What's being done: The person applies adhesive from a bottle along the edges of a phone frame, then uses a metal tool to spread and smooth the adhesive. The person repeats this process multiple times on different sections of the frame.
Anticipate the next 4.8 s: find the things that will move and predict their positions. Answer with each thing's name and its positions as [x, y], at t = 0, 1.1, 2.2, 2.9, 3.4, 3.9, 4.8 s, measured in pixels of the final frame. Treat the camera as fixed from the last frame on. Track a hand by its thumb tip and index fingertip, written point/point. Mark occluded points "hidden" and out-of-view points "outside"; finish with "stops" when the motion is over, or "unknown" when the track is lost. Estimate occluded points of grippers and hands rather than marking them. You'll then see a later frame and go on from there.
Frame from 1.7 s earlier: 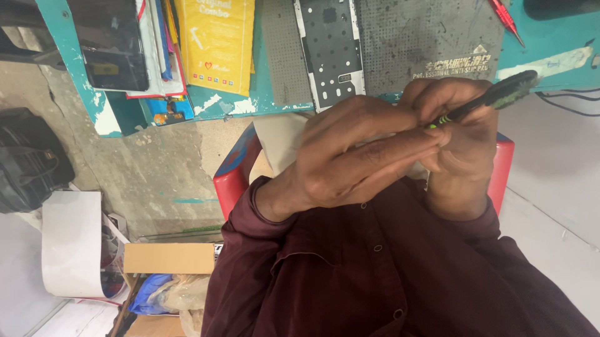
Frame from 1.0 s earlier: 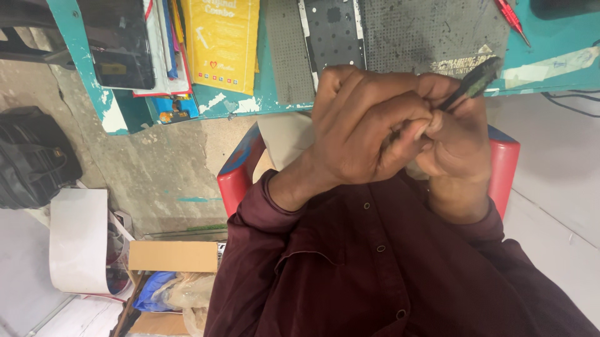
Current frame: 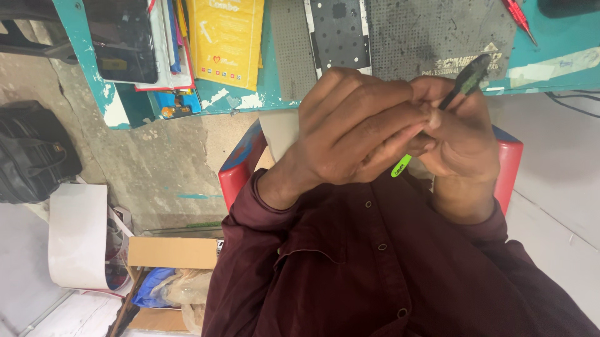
green and black toothbrush: [439, 112] [445, 71] outside stops
black and silver phone frame: [339, 37] [339, 37] [358, 64] [315, 107] [289, 122] [282, 146] [290, 161]
left hand: [431, 128]/[422, 109] [309, 72]/[312, 60] [341, 139]/[342, 143] [352, 132]/[241, 55] [301, 170]/[207, 51] [300, 198]/[236, 165] [312, 211]/[257, 190]
right hand: [432, 116]/[402, 106] [431, 63]/[432, 29] [376, 94]/[375, 85] [351, 131]/[341, 128] [334, 147]/[325, 141] [328, 166]/[322, 154] [332, 180]/[329, 168]

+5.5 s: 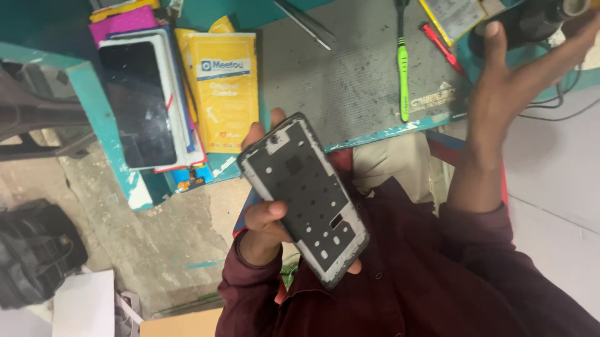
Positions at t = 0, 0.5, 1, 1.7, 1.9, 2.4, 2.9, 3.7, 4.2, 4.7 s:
black and silver phone frame: [305, 199] [328, 200] [332, 212] [330, 217] [329, 218] [329, 216] [331, 214] [330, 213] [328, 212] [324, 212]
dark Mechanic bottle with white label: [530, 22] [487, 45] [454, 44] [448, 52] [447, 53] [451, 54] [455, 60] [456, 63] [457, 71] [449, 82]
left hand: [307, 235]/[255, 130] [366, 268]/[297, 191] [365, 286]/[298, 203] [358, 293]/[299, 212] [361, 292]/[299, 215] [360, 289]/[300, 215] [358, 291]/[303, 216] [358, 293]/[304, 220] [358, 290]/[303, 219] [357, 288]/[298, 218]
right hand: [492, 55]/[581, 35] [449, 74]/[480, 39] [413, 67]/[453, 42] [414, 69]/[415, 57] [412, 66]/[414, 59] [428, 68]/[418, 63] [434, 72]/[424, 74] [425, 79]/[420, 81] [421, 84]/[420, 90] [413, 93]/[410, 104]

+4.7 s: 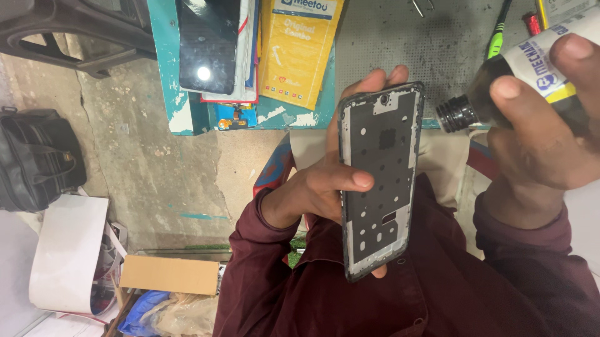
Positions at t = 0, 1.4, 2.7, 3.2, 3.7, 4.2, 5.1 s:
black and silver phone frame: [380, 181] [370, 168] [360, 156] [360, 155] [355, 145] [349, 143] [337, 137]
dark Mechanic bottle with white label: [544, 77] [521, 107] [502, 123] [498, 129] [502, 136] [490, 145] [487, 159]
left hand: [386, 268]/[364, 175] [383, 263]/[356, 167] [384, 243]/[337, 155] [387, 245]/[340, 154] [380, 239]/[341, 144] [374, 240]/[331, 142] [371, 227]/[322, 135]
right hand: [493, 83]/[500, 89] [475, 116]/[484, 129] [470, 132]/[468, 145] [463, 138]/[461, 151] [467, 143]/[463, 155] [461, 156]/[453, 167] [459, 175]/[449, 186]

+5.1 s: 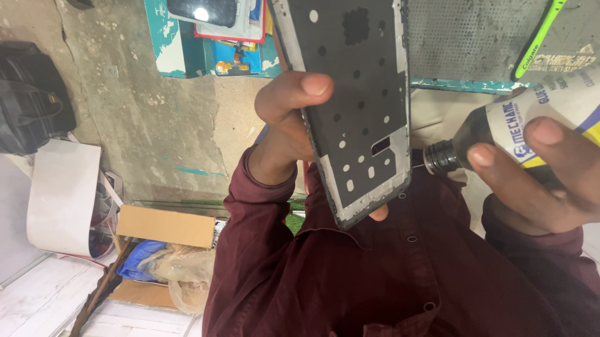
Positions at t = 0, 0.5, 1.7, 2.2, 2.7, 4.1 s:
black and silver phone frame: [350, 89] [344, 88] [432, 25] [440, 15] [428, 25] [402, 31]
dark Mechanic bottle with white label: [539, 126] [536, 132] outside outside outside hidden
left hand: [382, 201]/[328, 84] [380, 183]/[316, 78] [440, 127]/outside [439, 114]/outside [429, 110]/outside [411, 112]/outside
right hand: [493, 145]/[481, 158] [491, 145]/[476, 159] outside outside outside outside

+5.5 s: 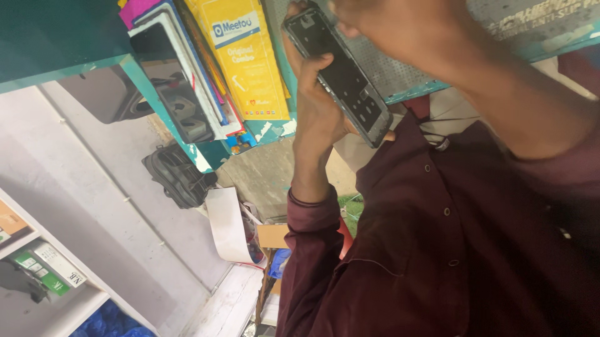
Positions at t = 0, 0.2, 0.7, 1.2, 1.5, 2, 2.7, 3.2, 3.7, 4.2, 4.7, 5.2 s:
black and silver phone frame: [338, 76] [341, 77] [331, 61] [335, 63] [335, 61] [336, 62] [335, 63] [332, 63] [337, 62] [331, 73] stops
metal tweezers: hidden [403, 26] [394, 14] [372, 12] [372, 11] [374, 15] [371, 20] [383, 29] [394, 29] [400, 32] [395, 35] [395, 37]
left hand: [397, 129]/[325, 55] [399, 112]/[329, 55] [389, 125]/[314, 43] [392, 123]/[313, 43] [394, 123]/[317, 39] [395, 123]/[315, 38] [392, 119]/[322, 38] [391, 118]/[317, 41] [390, 119]/[314, 43] [385, 123]/[309, 59] [389, 118]/[314, 52] [388, 113]/[318, 47]
right hand: [338, 16]/[351, 25] [361, 50]/[378, 50] [375, 28]/[382, 27] [360, 24]/[369, 30] [362, 24]/[369, 30] [360, 30]/[371, 34] [363, 33]/[373, 39] [371, 48]/[379, 47] [376, 46]/[383, 46] [378, 51]/[389, 38] [369, 51]/[382, 43] [375, 53]/[387, 60]

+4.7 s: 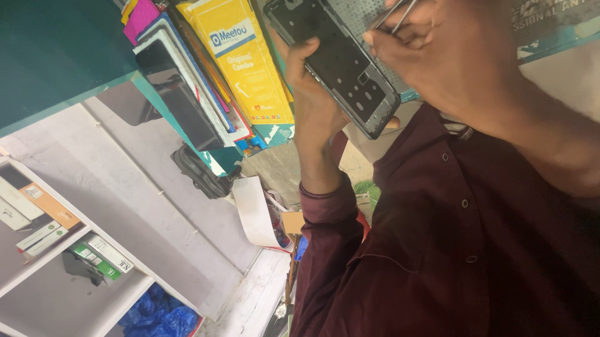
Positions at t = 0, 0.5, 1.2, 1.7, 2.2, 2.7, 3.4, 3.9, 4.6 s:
black and silver phone frame: [333, 62] [334, 58] [333, 53] [332, 52] [329, 48] [332, 45] [329, 50] [316, 27] [309, 27]
metal tweezers: [397, 15] [398, 16] [397, 15] [417, 27] [404, 19] [428, 34] [440, 44] [401, 16] [416, 21]
left hand: [399, 107]/[307, 41] [399, 100]/[312, 35] [398, 99]/[310, 29] [397, 111]/[307, 35] [392, 103]/[312, 30] [397, 106]/[321, 29] [395, 103]/[309, 29] [387, 84]/[283, 16] [384, 81]/[279, 7]
right hand: [368, 36]/[383, 25] [376, 37]/[392, 43] [384, 43]/[397, 47] [380, 50]/[402, 31] [377, 52]/[396, 29] [390, 61]/[412, 29] [405, 70]/[427, 36] [381, 51]/[398, 44] [391, 51]/[410, 22]

